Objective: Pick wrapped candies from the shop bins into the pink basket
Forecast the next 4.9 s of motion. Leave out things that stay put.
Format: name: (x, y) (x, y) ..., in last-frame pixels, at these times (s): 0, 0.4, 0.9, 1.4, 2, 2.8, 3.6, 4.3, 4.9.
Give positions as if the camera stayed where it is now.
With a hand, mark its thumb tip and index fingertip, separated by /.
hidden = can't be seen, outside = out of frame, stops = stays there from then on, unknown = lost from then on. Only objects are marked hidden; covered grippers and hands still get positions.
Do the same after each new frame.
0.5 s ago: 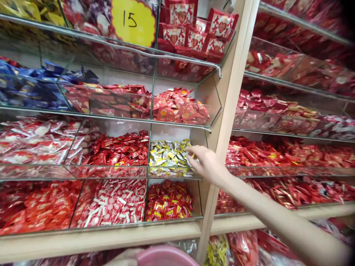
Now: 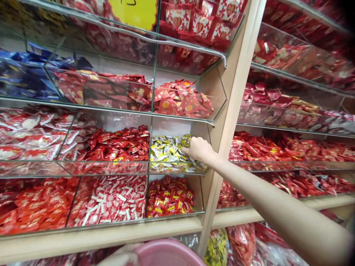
pink plastic basket: (165, 254) outside outside outside outside outside outside outside outside
yellow and white wrapped candy: hidden hidden (166, 264) outside outside stops
right hand: (182, 149)/(190, 147) (184, 146)/(192, 148) (179, 263)/(187, 264) outside outside outside outside outside outside

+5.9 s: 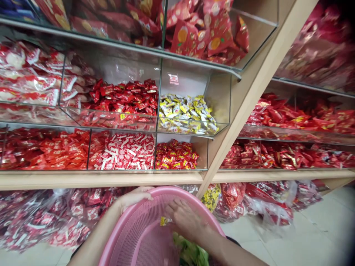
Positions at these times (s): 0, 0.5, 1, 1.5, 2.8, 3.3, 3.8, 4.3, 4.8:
pink plastic basket: (163, 233) (172, 200) (171, 198) (171, 201) (168, 235) (166, 238) (166, 227) (168, 211) (167, 213)
yellow and white wrapped candy: hidden hidden (191, 109) (198, 96) (168, 221) hidden hidden hidden hidden
right hand: (167, 224)/(166, 212) (197, 111)/(195, 109) (193, 110)/(191, 113) (200, 94)/(199, 97) (171, 208)/(170, 211) (162, 237)/(165, 224) (166, 231)/(168, 219) (191, 104)/(195, 104) (181, 111)/(187, 104)

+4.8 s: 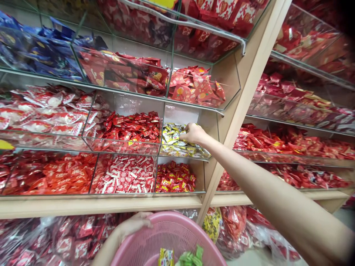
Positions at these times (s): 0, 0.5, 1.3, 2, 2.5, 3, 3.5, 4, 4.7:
pink plastic basket: (168, 242) (168, 259) outside (168, 239) (167, 238) outside outside (167, 251) (167, 244)
yellow and white wrapped candy: (183, 132) (193, 124) (166, 252) hidden hidden hidden hidden hidden hidden
yellow and white wrapped candy: hidden hidden hidden hidden (197, 135) (182, 192) (169, 245) stops
right hand: (181, 137)/(185, 131) (191, 132)/(191, 122) (174, 251)/(162, 238) (202, 137)/(197, 130) (199, 140)/(196, 133) (187, 197)/(182, 177) (175, 248)/(166, 233) (177, 207)/(168, 194) (200, 139)/(198, 138)

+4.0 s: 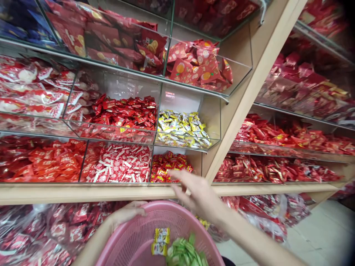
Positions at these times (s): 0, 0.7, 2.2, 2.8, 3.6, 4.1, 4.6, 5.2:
pink plastic basket: (161, 238) (161, 230) outside (161, 241) (161, 241) outside outside (161, 246)
yellow and white wrapped candy: hidden (196, 122) (160, 236) hidden hidden hidden hidden hidden
yellow and white wrapped candy: hidden hidden hidden hidden (198, 127) (177, 209) (161, 239) hidden
right hand: (172, 198)/(163, 184) (200, 128)/(198, 127) (168, 250)/(164, 243) (189, 154)/(185, 155) (197, 129)/(201, 128) (180, 218)/(175, 208) (167, 246)/(166, 238) (198, 161)/(195, 151)

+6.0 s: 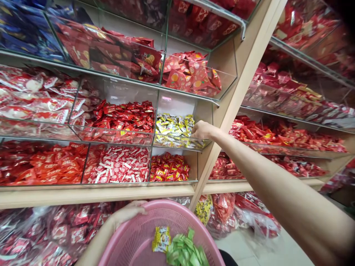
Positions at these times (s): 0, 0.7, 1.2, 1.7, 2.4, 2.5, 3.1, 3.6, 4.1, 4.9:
pink plastic basket: (161, 237) (162, 263) (159, 265) outside (160, 253) (160, 251) (161, 251) (161, 253) (160, 262) (159, 260)
yellow and white wrapped candy: (192, 133) (177, 189) (158, 244) (158, 253) (156, 230) (157, 228) (156, 220) (155, 223) (159, 243) (157, 260)
left hand: (148, 214)/(152, 209) (149, 214)/(155, 208) (149, 214)/(155, 209) (149, 215)/(154, 210) (151, 215)/(154, 210) (152, 214)/(156, 206) (153, 218)/(155, 218) (152, 217)/(153, 221) (154, 213)/(158, 211) (153, 212)/(157, 211)
right hand: (190, 138)/(193, 138) (178, 190)/(175, 179) (164, 252)/(160, 244) (159, 265)/(159, 254) (154, 241)/(159, 242) (156, 229)/(157, 234) (159, 218)/(154, 224) (158, 221)/(151, 231) (162, 253)/(161, 247) (164, 262)/(164, 257)

